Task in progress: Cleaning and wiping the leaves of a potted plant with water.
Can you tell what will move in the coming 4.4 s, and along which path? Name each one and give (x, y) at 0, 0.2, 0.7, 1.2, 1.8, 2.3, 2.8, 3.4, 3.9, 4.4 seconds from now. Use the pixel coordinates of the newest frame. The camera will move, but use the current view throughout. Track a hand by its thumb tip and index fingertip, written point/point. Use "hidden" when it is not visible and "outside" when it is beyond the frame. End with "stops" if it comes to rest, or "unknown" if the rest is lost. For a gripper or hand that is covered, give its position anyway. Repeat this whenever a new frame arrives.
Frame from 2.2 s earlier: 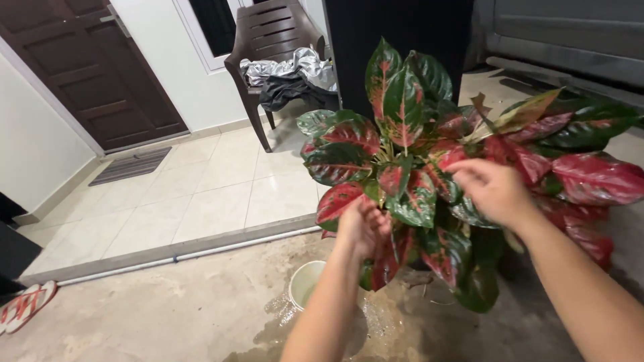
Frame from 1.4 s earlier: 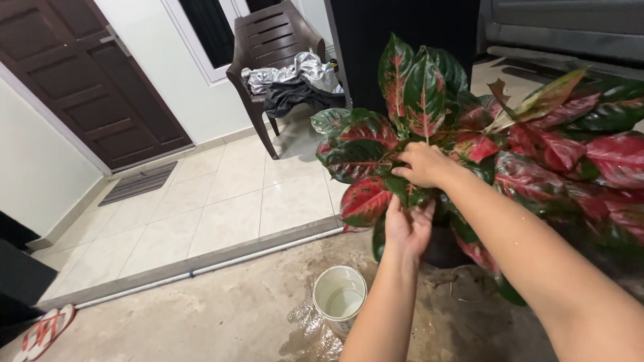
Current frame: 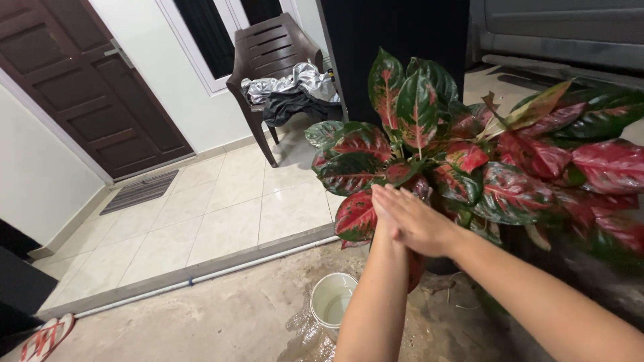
green leaf with red veins: (399, 191) (397, 193) (392, 195) (375, 187) stops
red leaf with green edges: (355, 216) (355, 216) (355, 216) (355, 216) (355, 216) (355, 216) (354, 213) (353, 211) (358, 200) (339, 213)
left hand: (372, 191)/(384, 184) (371, 183)/(392, 173) (380, 189)/(395, 179) (393, 182)/(402, 175) (390, 183)/(402, 174) (385, 189)/(389, 176) (340, 149)/(377, 155) (315, 204)/(355, 194) (344, 196)/(358, 185) (330, 192)/(339, 187)
right hand: (390, 235)/(375, 193) (396, 248)/(375, 220) (424, 170)/(413, 168) (412, 205)/(408, 195) (394, 179)/(401, 164) (388, 207)/(391, 176) (383, 221)/(382, 218) (361, 191)/(373, 179) (338, 228)/(343, 192) (334, 194)/(350, 173)

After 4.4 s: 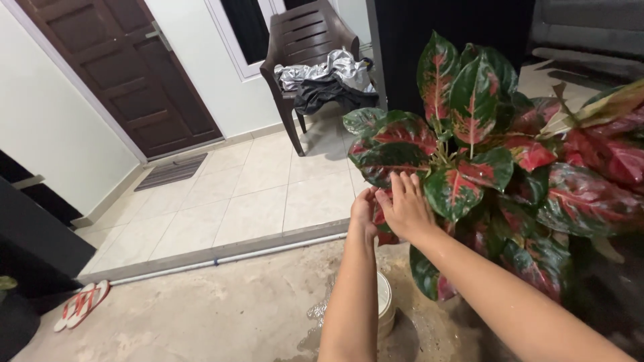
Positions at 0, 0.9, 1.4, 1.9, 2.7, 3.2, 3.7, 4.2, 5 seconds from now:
red leaf with green edges: (384, 213) (414, 232) stops
dark green leaf with red midrib: (390, 164) (396, 183) (396, 179) (397, 172) (398, 183) stops
left hand: (368, 190)/(378, 185) (399, 176)/(409, 183) (384, 163)/(413, 159) (377, 195)/(381, 171) (334, 214)/(360, 207) (319, 281)/(338, 278) (317, 290)/(334, 289) (331, 238)/(338, 235) (392, 244)/(408, 243)
right hand: (379, 193)/(396, 171) (409, 191)/(424, 179) (398, 186)/(415, 158) (372, 221)/(377, 173) (353, 244)/(353, 234) (386, 300)/(383, 313) (379, 317)/(372, 322) (323, 217)/(330, 233) (444, 132)/(438, 129)

